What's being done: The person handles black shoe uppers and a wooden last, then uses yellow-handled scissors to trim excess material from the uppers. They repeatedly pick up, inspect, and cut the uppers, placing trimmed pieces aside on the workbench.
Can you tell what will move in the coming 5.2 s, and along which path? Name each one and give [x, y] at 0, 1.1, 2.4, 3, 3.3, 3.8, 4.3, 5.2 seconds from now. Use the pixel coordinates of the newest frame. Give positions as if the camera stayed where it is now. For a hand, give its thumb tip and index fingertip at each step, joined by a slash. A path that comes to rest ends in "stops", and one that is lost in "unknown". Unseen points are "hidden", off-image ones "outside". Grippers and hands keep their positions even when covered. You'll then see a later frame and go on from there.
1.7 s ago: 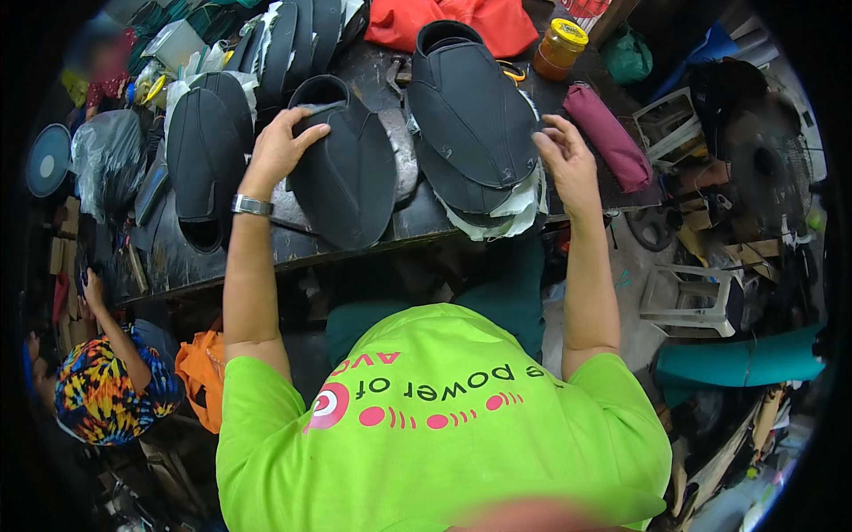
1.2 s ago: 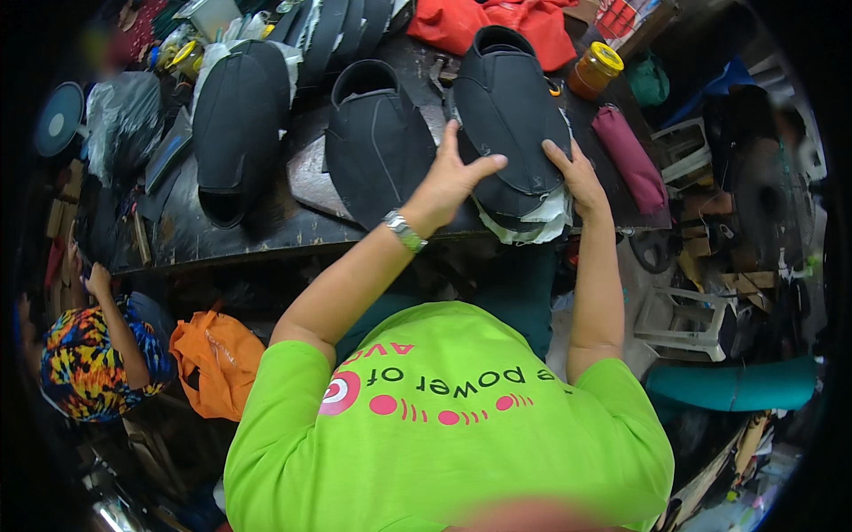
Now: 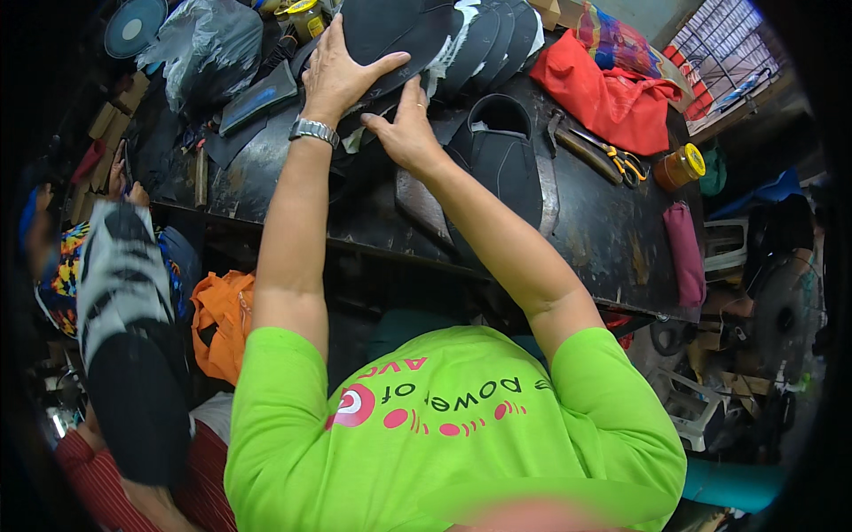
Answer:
stack of black shoe uppers: [389, 33] [460, 81] stops
black shoe upper with white lining: [495, 166] [495, 166] [556, 246] [505, 304] [519, 238] [533, 240] [537, 229] [514, 232]
yellow-handled scissors: [612, 154] [601, 143] [627, 245] [573, 243] [618, 233] [622, 227] stops
left hand: [405, 58]/[341, 11] [495, 220]/[499, 183] [541, 224]/[534, 210] [513, 304]/[500, 277] [465, 201]/[488, 196] [471, 248]/[504, 235] [491, 246]/[510, 200] [458, 204]/[484, 195]
right hand: [362, 116]/[419, 66] [606, 152]/[603, 145] [598, 284]/[599, 256] [575, 288]/[581, 262] [627, 255]/[636, 247] [591, 266]/[551, 242] [608, 264]/[580, 207] [590, 184]/[579, 176]

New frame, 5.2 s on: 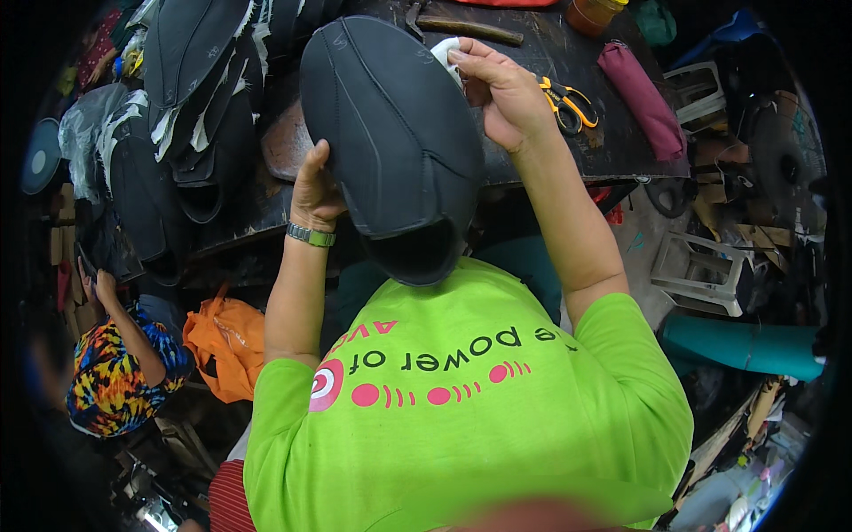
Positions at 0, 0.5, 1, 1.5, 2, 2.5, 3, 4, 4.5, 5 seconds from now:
black shoe upper with white lining: [393, 146] [409, 119] [384, 129] [386, 140] [337, 165] [108, 304] [135, 277] [140, 297] [142, 286] [133, 282]
left hand: [320, 148]/[352, 123] [301, 149]/[311, 125] [352, 207]/[363, 196] [353, 223]/[362, 213] [309, 246]/[310, 227] [113, 300]/[104, 276] [147, 252]/[146, 246] [157, 267]/[144, 260] [152, 264]/[151, 259] [142, 283]/[136, 283]
right hand: [452, 52]/[435, 50] [485, 66]/[470, 11] [453, 159]/[439, 153] [462, 165]/[443, 155] [385, 207]/[350, 198] [397, 110]/[387, 89] [401, 115]/[392, 99] outside [574, 0]/outside outside

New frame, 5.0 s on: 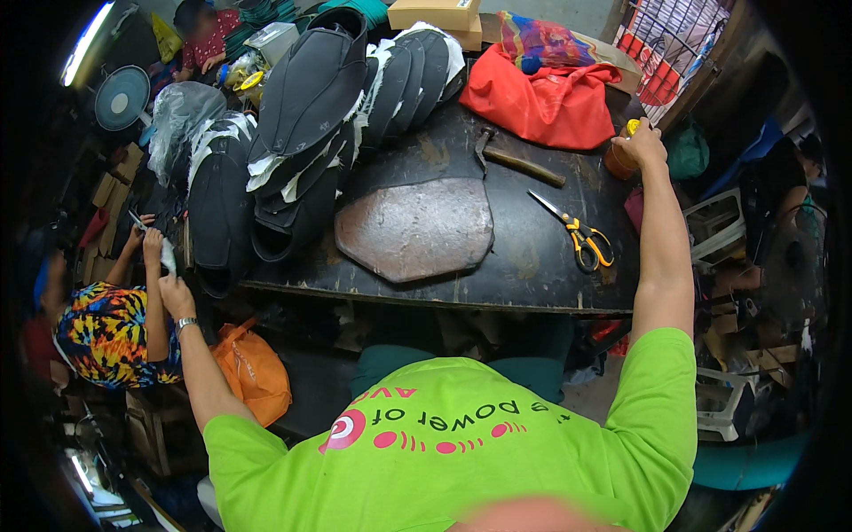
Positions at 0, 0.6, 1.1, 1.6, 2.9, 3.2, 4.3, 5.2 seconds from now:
black shoe upper with white lining: [168, 273] [388, 234] [429, 193] [410, 182] [410, 182] [410, 182] [428, 229] [439, 264]
glue jar with yellow lid: [623, 153] [623, 153] [614, 149] [488, 211] [369, 21] [376, 41] hidden hidden
left hand: [178, 278]/[172, 275] [381, 315]/[403, 303] [456, 284]/[462, 233] [492, 262]/[489, 196] [457, 297]/[464, 246] [456, 302]/[466, 248] [421, 274]/[448, 248] [408, 224]/[417, 209]
right hand: [615, 141]/[642, 123] [615, 142]/[640, 122] [607, 142]/[626, 108] [482, 230]/[478, 164] [366, 42]/[362, 19] [372, 60]/[376, 41] [488, 247]/[490, 215] [487, 246]/[468, 238]

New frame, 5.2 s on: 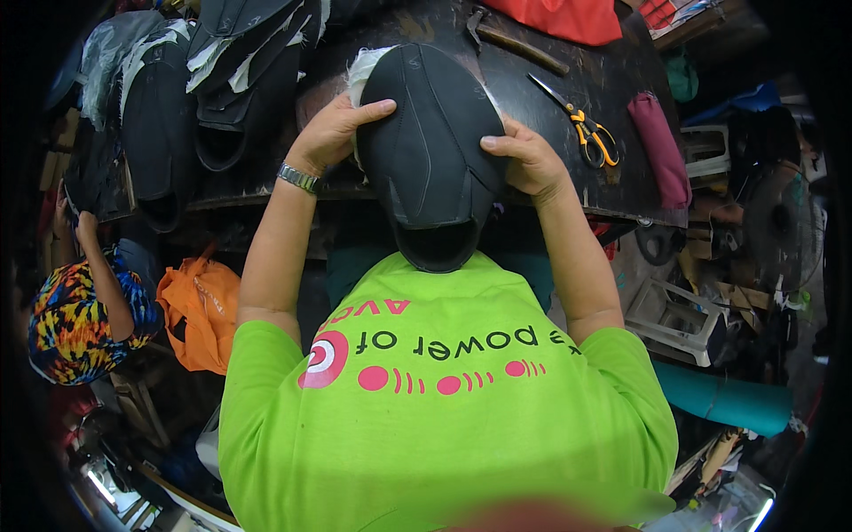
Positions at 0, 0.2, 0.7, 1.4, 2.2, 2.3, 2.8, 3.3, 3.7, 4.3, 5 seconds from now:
black shoe upper with white lining: [429, 149] [435, 145] [435, 142] [439, 151] [438, 142] [439, 143] [442, 147] [433, 147] [401, 150] [372, 145] [382, 139]
yellow-handled scissors: [578, 118] [578, 118] [578, 118] [578, 118] [578, 118] [578, 118] [578, 118] [578, 118] [578, 118] [579, 121] [509, 152]
left hand: [390, 103]/[398, 87] [402, 89]/[414, 80] [376, 56]/[393, 55] [442, 96]/[430, 77] [396, 51]/[414, 51] [401, 52]/[409, 45] [404, 48]/[413, 37] [412, 95]/[408, 80] [380, 93]/[377, 79] [316, 84]/[325, 75] [322, 82]/[329, 72]
right hand: [489, 128]/[463, 119] [494, 81]/[475, 84] [493, 72]/[479, 73] [484, 47]/[470, 46] [483, 56]/[469, 53] [480, 53]/[469, 51] [469, 75]/[466, 57] [465, 80]/[463, 59] [598, 139]/[604, 127] [590, 147]/[597, 139] [520, 189]/[536, 159]

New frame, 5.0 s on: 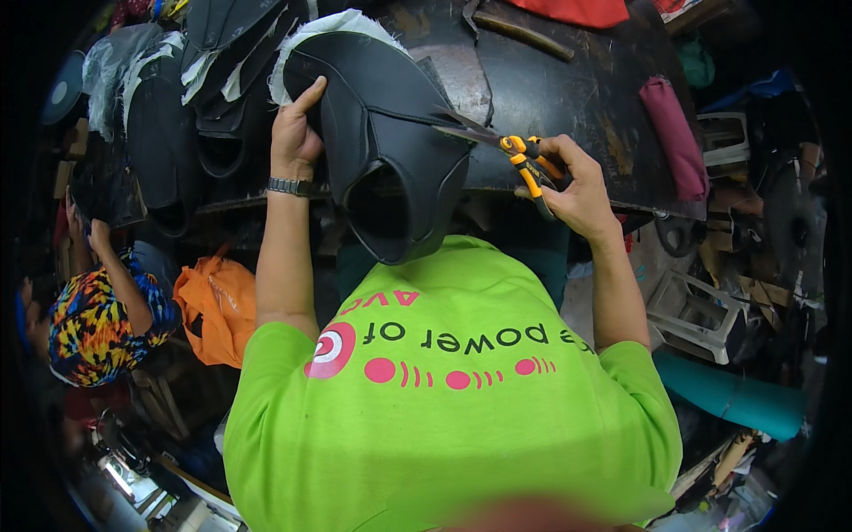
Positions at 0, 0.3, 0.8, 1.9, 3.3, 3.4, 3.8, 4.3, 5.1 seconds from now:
black shoe upper with white lining: [383, 136] [385, 144] [385, 142] [395, 153] [392, 158] [391, 159] [393, 161] [394, 164] [388, 148]
yellow-handled scissors: [511, 145] [508, 152] [482, 188] [484, 212] [474, 189] [473, 192] [472, 197] stops
left hand: [318, 83]/[324, 72] [318, 84]/[325, 74] [315, 91]/[310, 73] [326, 93]/[314, 67] [327, 94]/[322, 68] [332, 96]/[326, 67] [330, 93]/[328, 70] [334, 94]/[332, 72] [353, 83]/[351, 50]
right hand: [525, 182]/[541, 150] [512, 192]/[501, 183] [496, 233]/[469, 212] [489, 260]/[483, 244] [480, 227]/[476, 231] [479, 231]/[474, 236] [488, 238]/[473, 242] [479, 240]/[475, 245] [486, 237]/[471, 242]

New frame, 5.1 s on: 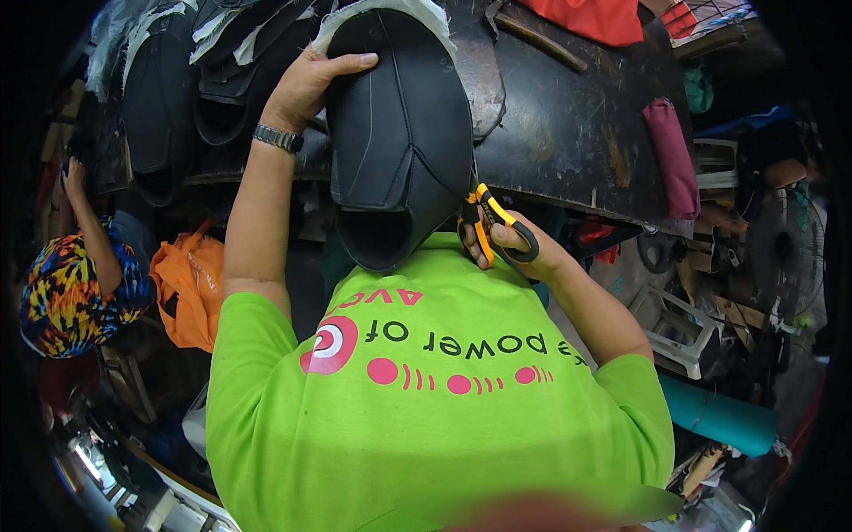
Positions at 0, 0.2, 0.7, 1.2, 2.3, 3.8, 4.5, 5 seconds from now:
black shoe upper with white lining: [397, 133] [391, 129] [374, 139] [385, 144] [430, 142] [400, 142] stops
yellow-handled scissors: [478, 193] [474, 195] [507, 154] [471, 183] [576, 80] [482, 173] [484, 180] [483, 168]
left hand: [372, 62]/[374, 29] [367, 58]/[369, 33] [334, 66]/[338, 45] [350, 71]/[354, 47] [425, 86]/[440, 53] [364, 75]/[366, 42] [362, 75]/[365, 42] [388, 79]/[400, 47]
right hand: [489, 231]/[470, 236] [496, 229]/[465, 234] [536, 191]/[477, 191] [487, 228]/[454, 222] [511, 112]/[524, 85] [476, 215]/[474, 213] [473, 222]/[482, 223] [477, 207]/[476, 211]

